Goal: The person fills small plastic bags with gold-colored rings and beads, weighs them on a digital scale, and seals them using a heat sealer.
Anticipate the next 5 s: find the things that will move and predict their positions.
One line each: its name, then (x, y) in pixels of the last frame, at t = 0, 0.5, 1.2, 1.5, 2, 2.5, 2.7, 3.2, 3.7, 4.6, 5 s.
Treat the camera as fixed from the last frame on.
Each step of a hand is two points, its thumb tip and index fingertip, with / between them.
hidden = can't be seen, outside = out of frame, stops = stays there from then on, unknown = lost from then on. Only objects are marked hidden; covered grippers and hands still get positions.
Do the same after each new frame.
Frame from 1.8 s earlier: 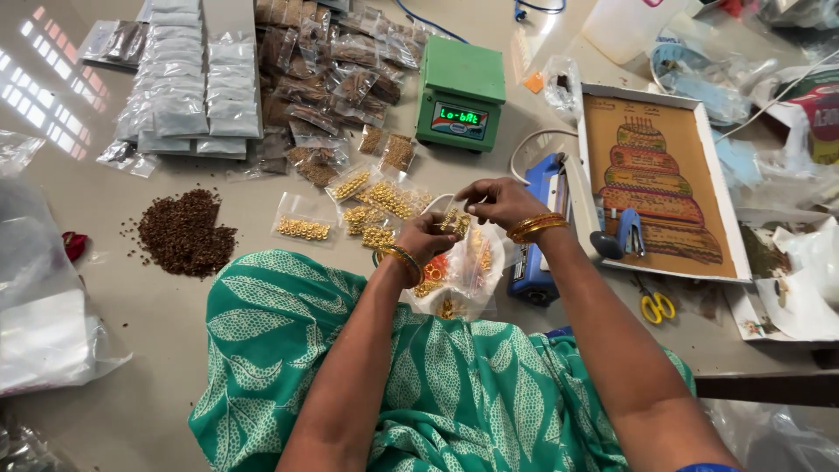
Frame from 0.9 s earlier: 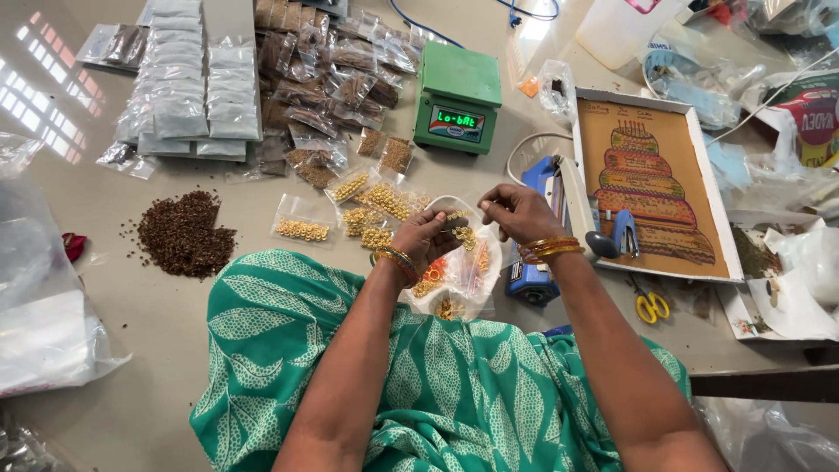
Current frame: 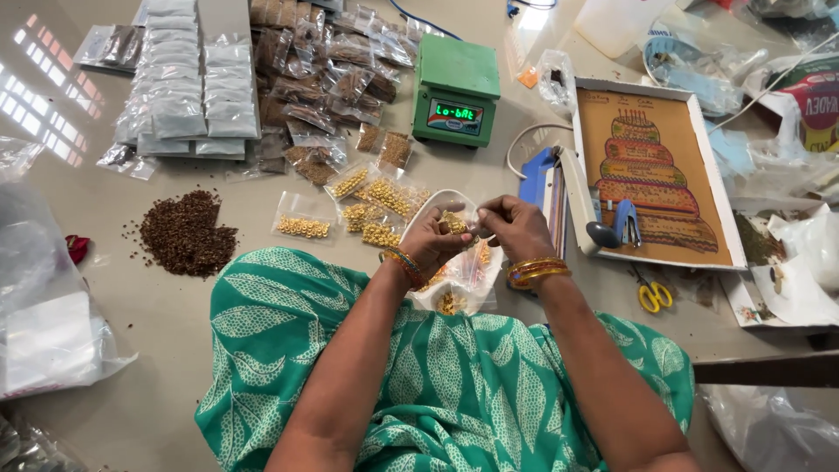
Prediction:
small bag of gold rings: (458, 224) (502, 254) (576, 255) stops
clear bag of gold beads: hidden hidden hidden hidden (443, 223) (466, 225) (471, 227) (487, 230) (483, 251) (467, 230) (461, 225)
left hand: (465, 237)/(460, 205) (452, 228)/(448, 211) (423, 256)/(429, 236) (425, 270)/(430, 264) (435, 313)/(438, 288) (431, 244)/(435, 241) (433, 246)/(434, 242) (471, 238)/(478, 228) (473, 257)/(475, 252) (418, 270)/(411, 261) (417, 240)/(413, 233)
right hand: (481, 212)/(481, 211) (522, 242)/(523, 240) (606, 243)/(611, 240) (652, 210)/(649, 216) (449, 236)/(464, 231) (489, 218)/(501, 211) (496, 224)/(505, 215) (516, 209)/(517, 209) (499, 236)/(501, 229) (490, 225)/(506, 210) (490, 215)/(502, 208)

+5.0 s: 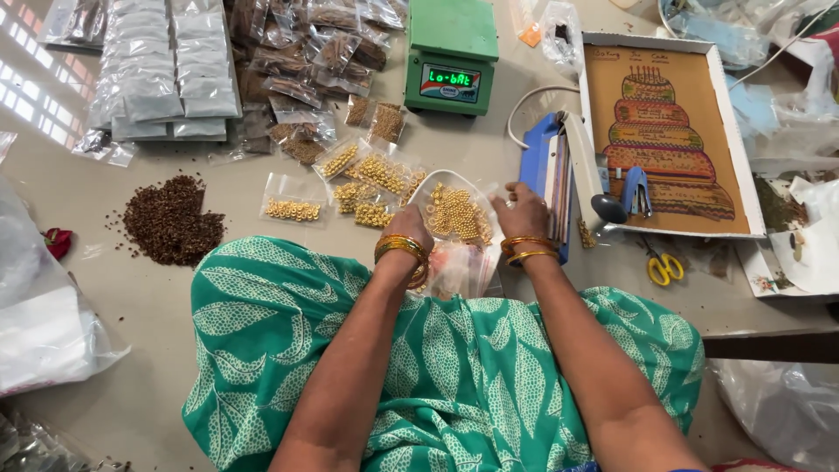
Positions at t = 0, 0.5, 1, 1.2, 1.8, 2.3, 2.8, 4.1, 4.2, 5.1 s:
clear bag of gold beads: (461, 214) (474, 205) (435, 202) (343, 155) (301, 165) stops
small bag of gold rings: hidden hidden (486, 219) (486, 219) (493, 236) (613, 241) (584, 237) (580, 230) stops
clear bag of gold beads: hidden hidden hidden (443, 206) (443, 206) (443, 206) (443, 201) (360, 122) (355, 123) (344, 139)
left hand: (418, 226)/(414, 219) (442, 208)/(431, 210) (434, 191)/(428, 191) (365, 156)/(365, 156) (479, 224)/(480, 204) (409, 209)/(406, 193) (415, 205)/(412, 191) (344, 146)/(337, 130) (334, 146)/(321, 132) (416, 218)/(415, 211)
right hand: (495, 198)/(508, 189) (502, 189)/(509, 186) (498, 184)/(494, 186) (513, 190)/(511, 195) (515, 216)/(533, 198) (639, 237)/(631, 234) (619, 225)/(622, 223) (523, 244)/(521, 236) (493, 256)/(491, 251) (431, 220)/(448, 186)

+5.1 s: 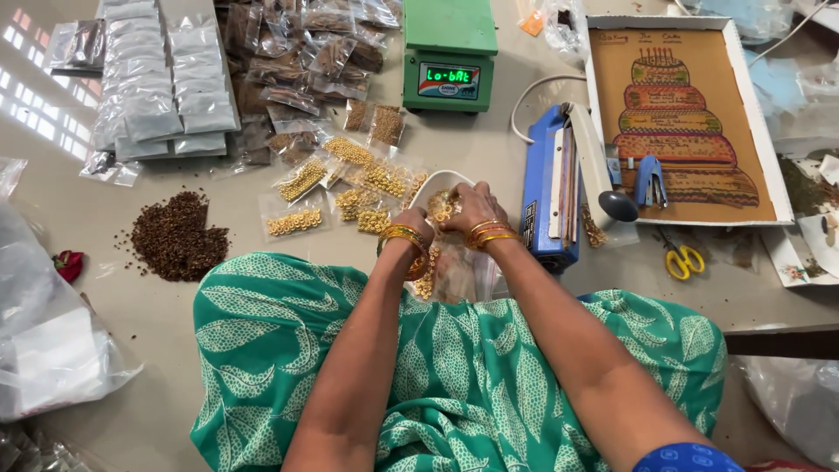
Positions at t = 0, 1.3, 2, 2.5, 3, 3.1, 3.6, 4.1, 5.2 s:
clear bag of orange rings: hidden hidden (420, 257) (420, 257) (418, 258) (421, 251) (447, 219) (451, 203) (453, 184)
clear bag of multicolored beads: hidden hidden hidden (473, 254) (473, 254) (473, 254) (473, 254) (473, 254) (496, 178)
left hand: (424, 224)/(423, 218) (437, 208)/(436, 206) (362, 200)/(359, 192) (354, 221)/(336, 210) (354, 223)/(337, 207) (354, 218)/(345, 202) (366, 211)/(365, 196) (359, 218)/(348, 211) (380, 212)/(373, 210)
right hand: (439, 227)/(454, 192) (481, 202)/(479, 197) (451, 269)/(476, 247) (498, 188)/(508, 175) (440, 290)/(428, 252) (449, 288)/(430, 255) (470, 208)/(473, 207) (491, 196)/(508, 180) (521, 167)/(518, 163)

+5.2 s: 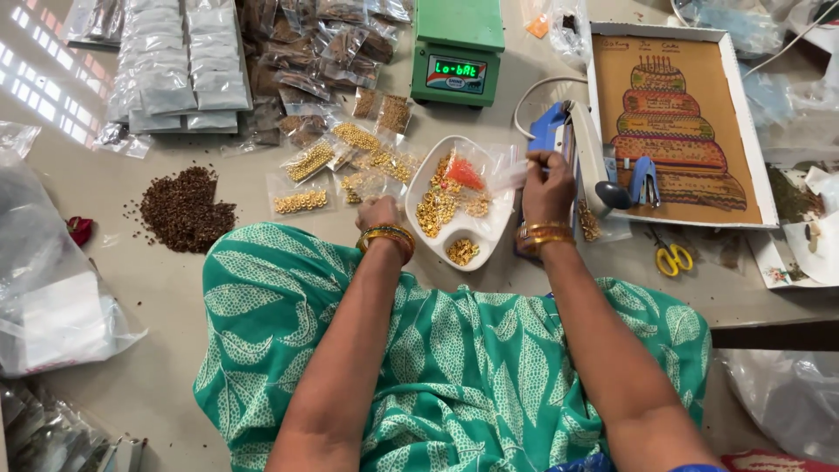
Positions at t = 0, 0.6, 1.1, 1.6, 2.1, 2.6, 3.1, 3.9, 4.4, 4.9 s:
small bag of gold beads: (437, 210) (437, 210) (464, 208) (505, 237) (530, 270) (592, 233) stops
left hand: (387, 199)/(379, 197) (381, 200)/(374, 184) (396, 207)/(395, 190) (453, 197)/(447, 191) (480, 245)/(476, 245) (422, 281)/(412, 269) (464, 274)/(458, 265) (479, 239)/(472, 227) (469, 226)/(465, 229) (477, 244)/(470, 247)
right hand: (532, 160)/(529, 156) (476, 220)/(463, 211) (493, 181)/(490, 177) (520, 202)/(514, 206) (534, 250)/(535, 242) (614, 218)/(619, 216) (672, 216)/(674, 217) (505, 248)/(499, 252) (521, 240)/(519, 245) (530, 236)/(517, 247)

